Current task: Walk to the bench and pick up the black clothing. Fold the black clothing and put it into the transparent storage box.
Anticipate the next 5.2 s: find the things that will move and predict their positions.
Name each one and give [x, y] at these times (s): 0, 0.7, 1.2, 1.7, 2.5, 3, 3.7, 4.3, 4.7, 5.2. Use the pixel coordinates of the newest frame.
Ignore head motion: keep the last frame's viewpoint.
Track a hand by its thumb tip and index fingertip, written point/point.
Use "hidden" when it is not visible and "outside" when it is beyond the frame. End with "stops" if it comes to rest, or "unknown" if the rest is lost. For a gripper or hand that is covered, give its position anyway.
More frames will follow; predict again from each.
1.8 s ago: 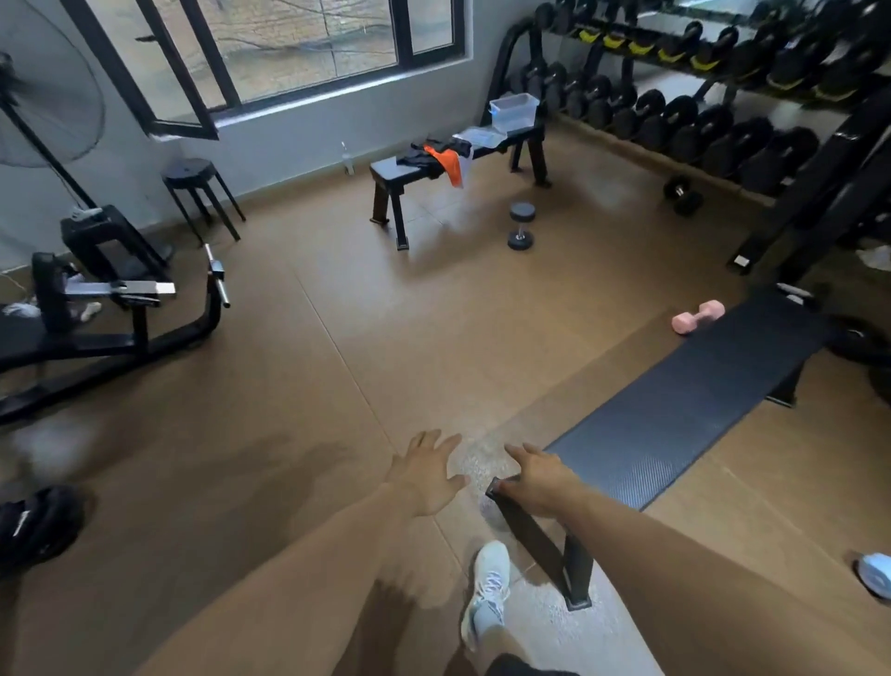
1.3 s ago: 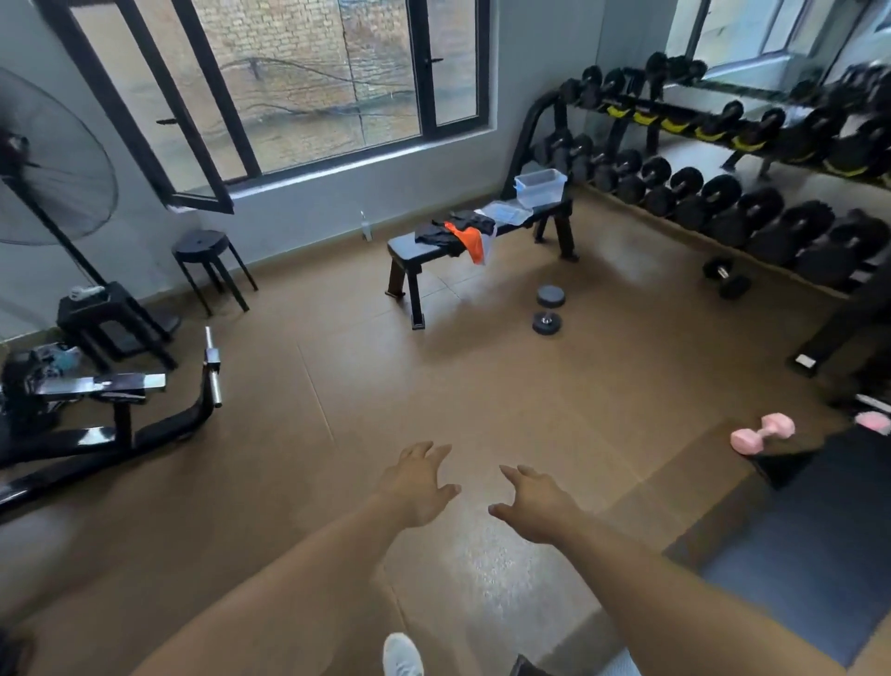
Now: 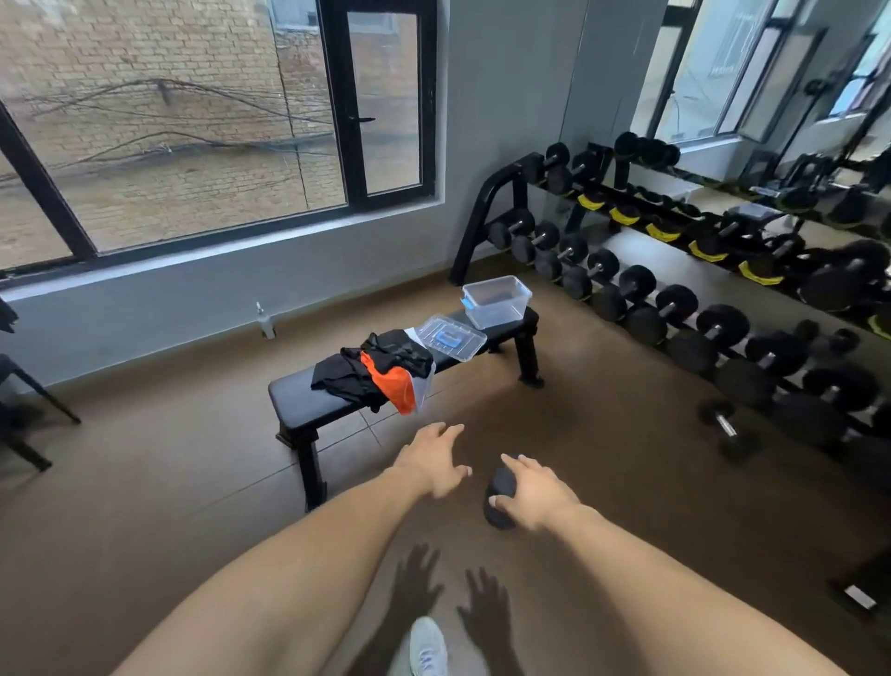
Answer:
black garment with grey pattern: [398, 353] [398, 353] [398, 353] [398, 353] [398, 353] [398, 353] [398, 353] [406, 348] [417, 329] [414, 352]
left hand: [469, 467]/[457, 421] [490, 325]/[482, 306] [468, 293]/[452, 281] [401, 291]/[385, 280] [370, 323]/[355, 308] [389, 328]/[371, 314] [404, 350]/[388, 339] [403, 339]/[390, 336] [396, 330]/[399, 328] [391, 328]/[394, 327]
right hand: [492, 496]/[505, 452] [510, 332]/[514, 317] [490, 293]/[485, 283] [429, 295]/[423, 287] [398, 342]/[392, 330] [405, 338]/[396, 325] [410, 356]/[399, 339] [406, 337]/[405, 339] [425, 306]/[420, 305] [414, 336]/[406, 321]

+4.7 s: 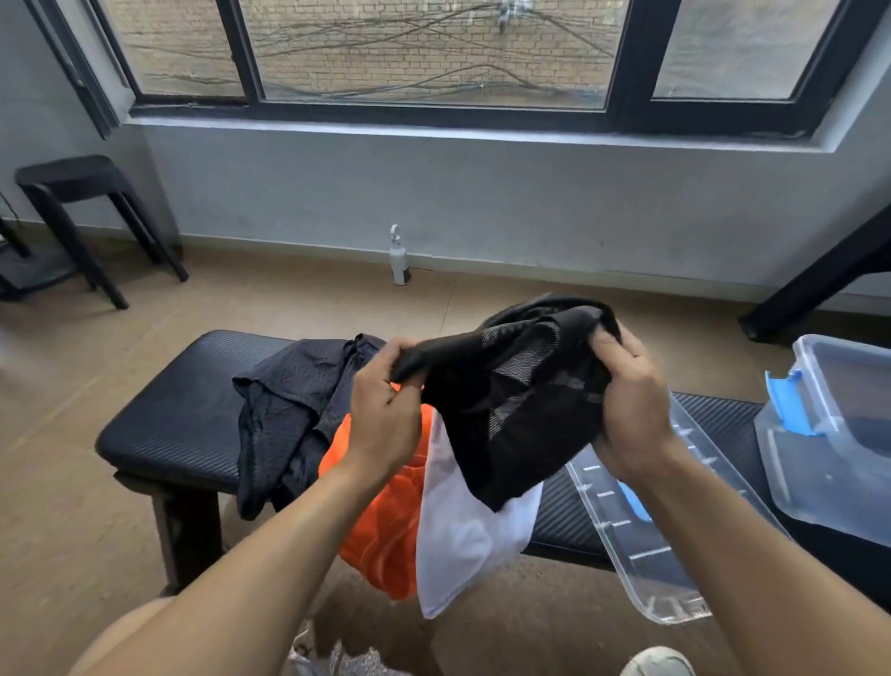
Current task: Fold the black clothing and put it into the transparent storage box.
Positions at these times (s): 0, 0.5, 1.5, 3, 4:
black garment with grey pattern: [518, 393] [470, 461] [479, 480] [501, 479] [493, 485]
left hand: [423, 358]/[438, 358] [419, 344]/[436, 345] [471, 401]/[453, 391] [448, 363]/[450, 365] [460, 383]/[462, 388]
right hand: [581, 328]/[556, 315] [481, 416]/[502, 350] [469, 400]/[465, 392] [527, 407]/[549, 361] [539, 501]/[529, 482]

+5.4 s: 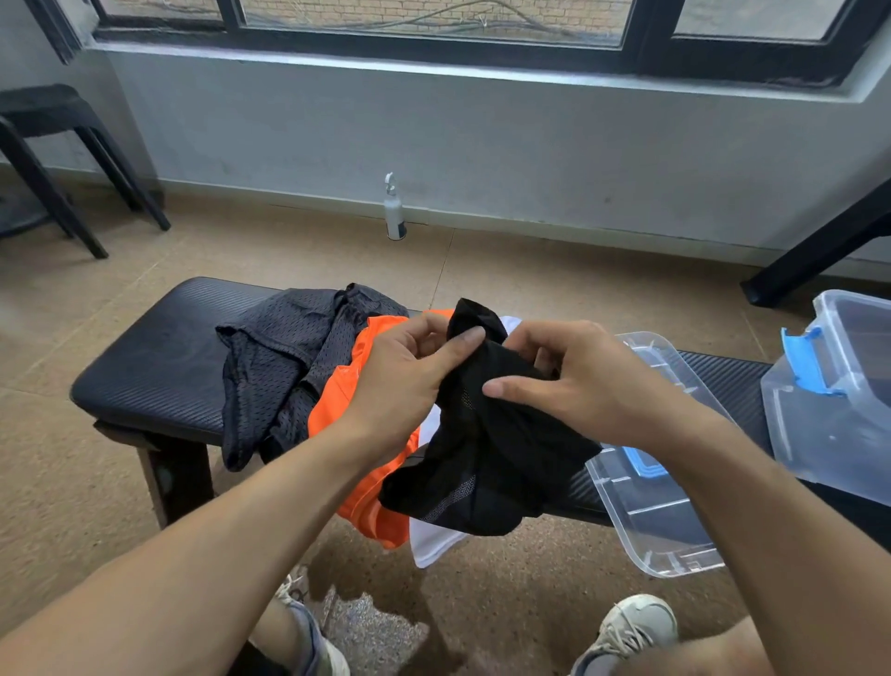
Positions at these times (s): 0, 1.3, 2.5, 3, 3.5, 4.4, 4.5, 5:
black garment with grey pattern: [480, 432] [439, 412] [558, 390] [545, 441] [496, 476] [508, 473] [508, 469] [557, 498]
left hand: [472, 333]/[475, 342] [339, 261]/[335, 273] [233, 88]/[246, 81] [366, 246]/[381, 251] [488, 309]/[491, 311] [525, 358]/[519, 364] [517, 363]/[521, 364] [496, 312]/[503, 311]
right hand: [489, 384]/[503, 378] [505, 457]/[557, 432] unknown

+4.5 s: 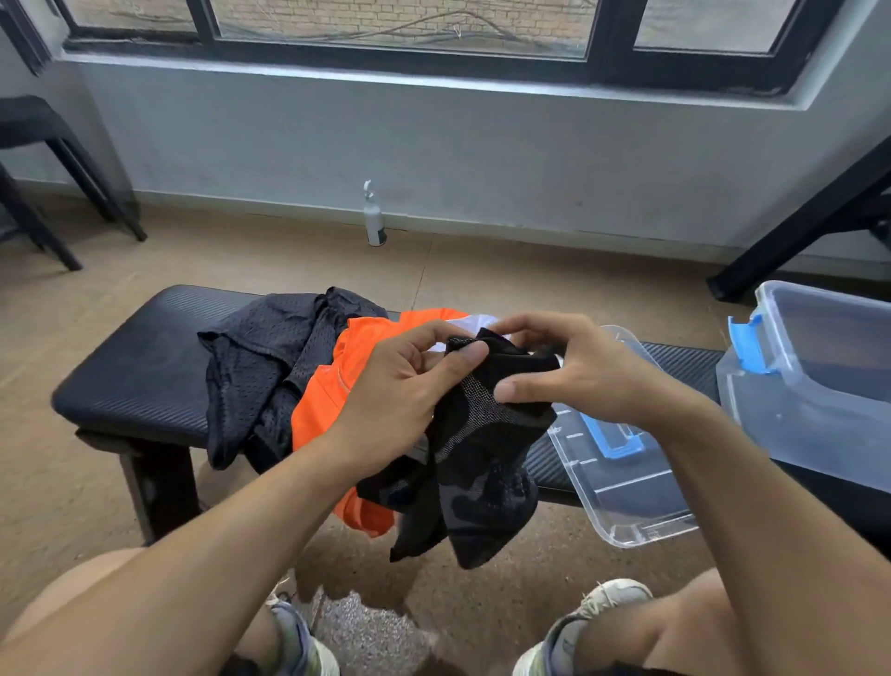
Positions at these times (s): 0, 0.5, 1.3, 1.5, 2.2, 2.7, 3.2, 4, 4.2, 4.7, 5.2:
black garment with grey pattern: [476, 446] [515, 464] [499, 390] [496, 400] [459, 431] [445, 449] [459, 437] [456, 408] [463, 381] [465, 381] [467, 398]
left hand: [480, 349]/[485, 351] [457, 302]/[466, 302] [401, 401]/[408, 403] [377, 370]/[367, 358] [402, 377]/[403, 381] [403, 404]/[390, 373] [380, 408]/[395, 374] [458, 375]/[468, 348] [446, 341]/[454, 325] [411, 353]/[428, 332] [428, 369]/[439, 353]
right hand: [492, 389]/[482, 345] [461, 351]/[491, 333] [631, 259]/[622, 271] [622, 306]/[624, 321] [455, 334]/[469, 332] [436, 413]/[443, 392] [482, 413]/[519, 406] [490, 388]/[492, 346] [523, 375]/[523, 339] [523, 349]/[527, 338] [517, 365]/[507, 360]

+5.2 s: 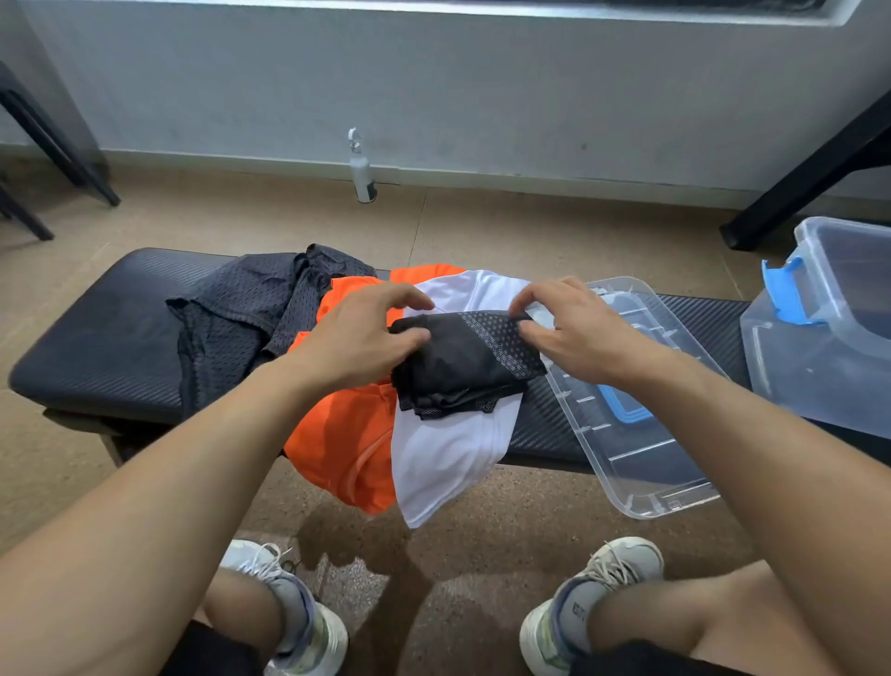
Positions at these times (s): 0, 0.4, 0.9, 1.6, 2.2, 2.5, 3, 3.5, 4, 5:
black garment with grey pattern: [466, 362] [465, 366] [471, 365] [567, 312] [856, 285] outside outside [872, 341] [880, 348] [794, 360]
left hand: [420, 331]/[433, 313] [445, 355]/[432, 357] [472, 385]/[459, 304] [535, 264]/[518, 259] [731, 277]/[698, 236] [828, 335]/[828, 265] [847, 381]/[874, 323] [805, 388]/[855, 297] [806, 386]/[854, 292] [483, 369]/[455, 292]
right hand: [521, 324]/[509, 318] [506, 343]/[503, 321] [498, 360]/[509, 328] [572, 283]/[580, 248] [817, 266]/[849, 205] outside outside [824, 319]/[814, 316] [850, 361]/[828, 301] [548, 318]/[528, 283]

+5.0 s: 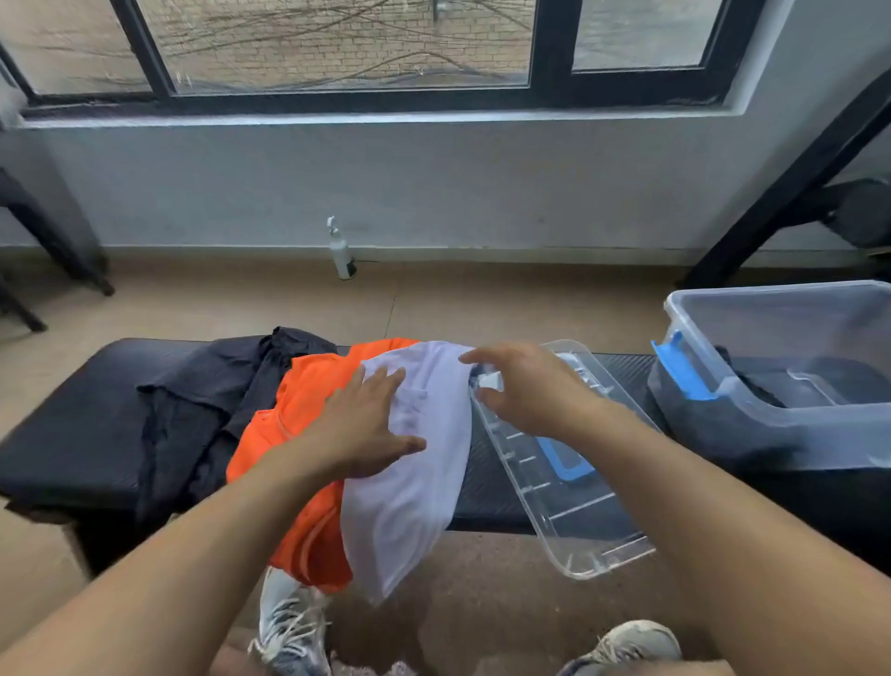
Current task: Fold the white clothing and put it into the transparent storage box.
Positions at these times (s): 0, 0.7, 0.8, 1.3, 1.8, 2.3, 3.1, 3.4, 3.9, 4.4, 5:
white garment: [411, 460] [411, 460] [411, 460] [377, 455] [372, 435] [328, 392] [410, 419] [414, 446] [416, 451] [417, 453] [402, 449]
left hand: [424, 437]/[399, 365] [383, 427]/[352, 430] [382, 422]/[368, 425] [393, 372]/[376, 345] [350, 349]/[366, 339] [306, 291]/[291, 291] [318, 316]/[299, 334] [354, 336]/[338, 351] [297, 332]/[309, 352] [334, 336]/[341, 350] [385, 353]/[395, 368]
right hand: [479, 385]/[462, 354] [467, 403]/[457, 368] [431, 415]/[432, 379] [387, 376]/[397, 379] [442, 416]/[416, 396] [413, 303]/[416, 298] [449, 355]/[450, 336] [466, 349]/[459, 335] [485, 398]/[523, 392] [494, 450]/[540, 432] [414, 385]/[400, 369]

